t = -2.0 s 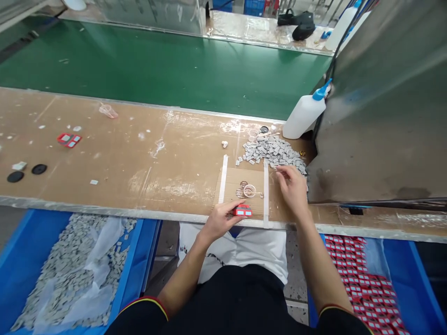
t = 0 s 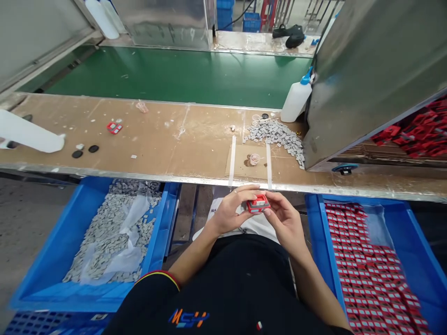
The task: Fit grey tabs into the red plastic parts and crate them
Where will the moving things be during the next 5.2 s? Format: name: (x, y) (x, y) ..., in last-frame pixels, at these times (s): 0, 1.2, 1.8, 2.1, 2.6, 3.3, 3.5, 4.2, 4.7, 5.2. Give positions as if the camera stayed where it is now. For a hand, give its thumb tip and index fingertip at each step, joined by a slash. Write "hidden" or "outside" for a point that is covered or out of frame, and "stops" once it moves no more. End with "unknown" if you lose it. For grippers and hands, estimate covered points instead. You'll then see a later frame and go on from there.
red plastic part: (258, 204) (266, 182) (268, 174) (265, 175) (382, 176) (387, 156) (389, 149) hidden hidden hidden
red plastic part: hidden hidden hidden hidden hidden (397, 153) (301, 180) (250, 169) (252, 173) (253, 173)
left hand: (259, 211)/(259, 200) (267, 195)/(271, 185) (267, 186)/(272, 181) (267, 187)/(270, 182) (261, 189)/(266, 181) (273, 193)/(278, 190) (286, 189)/(294, 176) (257, 171)/(254, 169) (257, 175)/(255, 171) (255, 176)/(257, 170)
right hand: (264, 207)/(263, 192) (271, 192)/(270, 192) (270, 185)/(270, 186) (269, 185)/(270, 189) (376, 183)/(373, 189) (374, 151)/(378, 150) (301, 180)/(305, 180) (259, 153)/(258, 156) (262, 149)/(259, 151) (267, 161)/(265, 162)

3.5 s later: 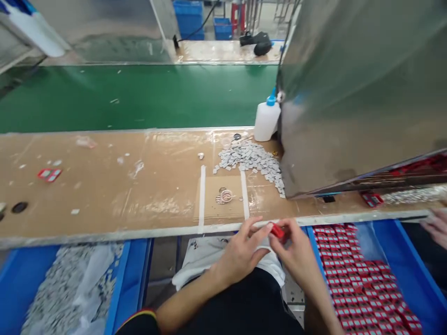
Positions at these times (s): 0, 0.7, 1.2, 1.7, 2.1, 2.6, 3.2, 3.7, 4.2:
red plastic part: (278, 232) (223, 216) (226, 221) (228, 217) (228, 217) (228, 218) (227, 218) (226, 219) (228, 222)
thin glue applicator stick: (233, 196) (232, 195) (231, 191) (232, 210) (231, 210) (231, 211) (231, 194) stops
small grey tab: hidden hidden hidden hidden hidden hidden hidden (252, 171) (226, 216)
left hand: (261, 244)/(269, 228) (226, 223)/(225, 214) (227, 226)/(227, 216) (227, 223)/(229, 213) (226, 223)/(229, 213) (226, 223)/(228, 214) (225, 223)/(227, 214) (225, 225)/(228, 211) (225, 227)/(225, 217)
right hand: (278, 231)/(282, 230) (227, 197)/(228, 198) (230, 191)/(229, 192) (235, 211)/(234, 210) (231, 211)/(229, 212) (232, 212)/(229, 213) (231, 195)/(228, 196) (253, 172)/(250, 173) (228, 213)/(226, 214)

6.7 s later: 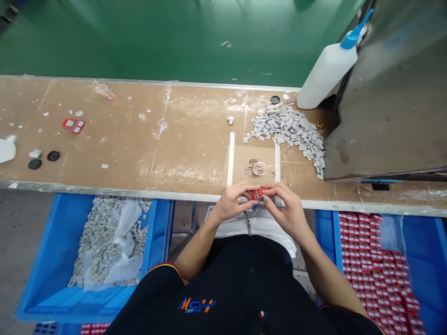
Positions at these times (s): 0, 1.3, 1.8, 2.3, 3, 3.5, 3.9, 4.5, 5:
red plastic part: (256, 195) outside hidden hidden hidden hidden hidden hidden hidden
red plastic part: hidden hidden (264, 197) (253, 189) (256, 190) (255, 190) (254, 190) (254, 190) (256, 194)
thin glue applicator stick: (266, 168) (266, 168) (266, 168) (265, 167) (265, 185) (265, 184) (267, 171) stops
small grey tab: hidden hidden hidden hidden hidden hidden hidden (292, 145) (268, 190)
left hand: (259, 203)/(262, 190) (260, 199)/(260, 197) (261, 207)/(263, 190) (256, 197)/(257, 187) stops
right hand: (265, 197)/(262, 198) outside (269, 203)/(266, 199) (268, 165)/(265, 167) (271, 184)/(268, 185) (274, 183)/(270, 185) (271, 164)/(269, 158) (292, 146)/(287, 148) (268, 192)/(268, 191)

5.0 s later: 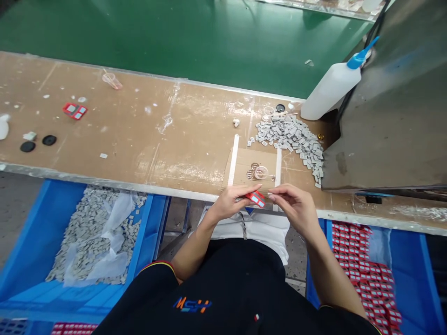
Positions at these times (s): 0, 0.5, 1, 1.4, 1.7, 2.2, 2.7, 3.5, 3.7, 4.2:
red plastic part: (256, 197) (255, 202) (252, 203) (261, 206) (266, 207) (267, 205) (261, 213) (265, 218) (263, 221) (268, 223)
left hand: (252, 200)/(262, 186) (253, 202)/(260, 195) (252, 203)/(260, 199) (261, 214)/(265, 205) (259, 210)/(263, 210) (261, 213)/(266, 200) (265, 222)/(270, 208) (267, 230)/(276, 212) (264, 231)/(275, 216) (261, 228)/(265, 216)
right hand: (269, 196)/(268, 195) (262, 197)/(261, 203) (261, 206)/(257, 207) (264, 213)/(264, 199) (263, 213)/(264, 201) (269, 213)/(270, 199) (269, 216)/(269, 218) (272, 225)/(272, 226) (272, 228)/(269, 229) (269, 232)/(272, 219)

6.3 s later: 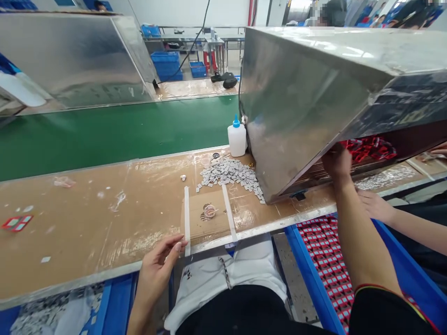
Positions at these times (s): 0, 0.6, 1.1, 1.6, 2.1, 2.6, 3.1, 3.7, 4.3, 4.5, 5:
red plastic part: hidden (226, 237) (210, 224) (215, 229) (214, 229) (210, 231) (211, 231) (213, 233) (215, 239) (214, 241) (213, 242)
thin glue applicator stick: (217, 211) (217, 211) (214, 208) (215, 217) (212, 222) (212, 210) stops
small grey tab: hidden hidden hidden hidden hidden hidden (222, 182) (219, 223) (205, 236) hidden hidden
left hand: (183, 244)/(185, 240) (219, 250)/(213, 224) (199, 234)/(202, 224) (202, 238)/(208, 223) (201, 238)/(208, 224) (202, 238)/(206, 226) (199, 239)/(204, 228) (202, 242)/(206, 227) (203, 245)/(208, 233) (202, 245)/(207, 236) (200, 245)/(203, 237)

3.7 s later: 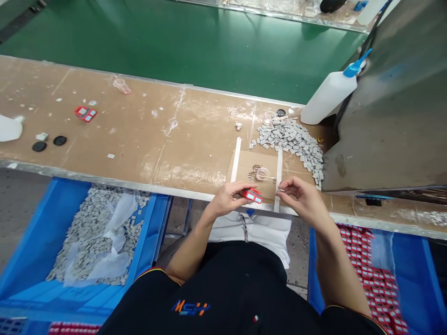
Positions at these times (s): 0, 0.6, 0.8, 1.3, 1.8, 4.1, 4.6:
red plastic part: (252, 195) (253, 200) (252, 202) (252, 202) (265, 204) (430, 215) (430, 215)
small grey tab: (279, 191) (259, 197) hidden hidden hidden hidden hidden
left hand: (251, 200)/(258, 188) (251, 203)/(258, 194) (249, 203)/(256, 197) (250, 203)/(256, 197) (266, 212)/(268, 205) (270, 228)/(277, 218) (257, 204)/(252, 192)
right hand: (276, 193)/(277, 191) (257, 196)/(257, 199) (258, 197)/(258, 204) (259, 206)/(255, 199) (271, 216)/(272, 205) unknown

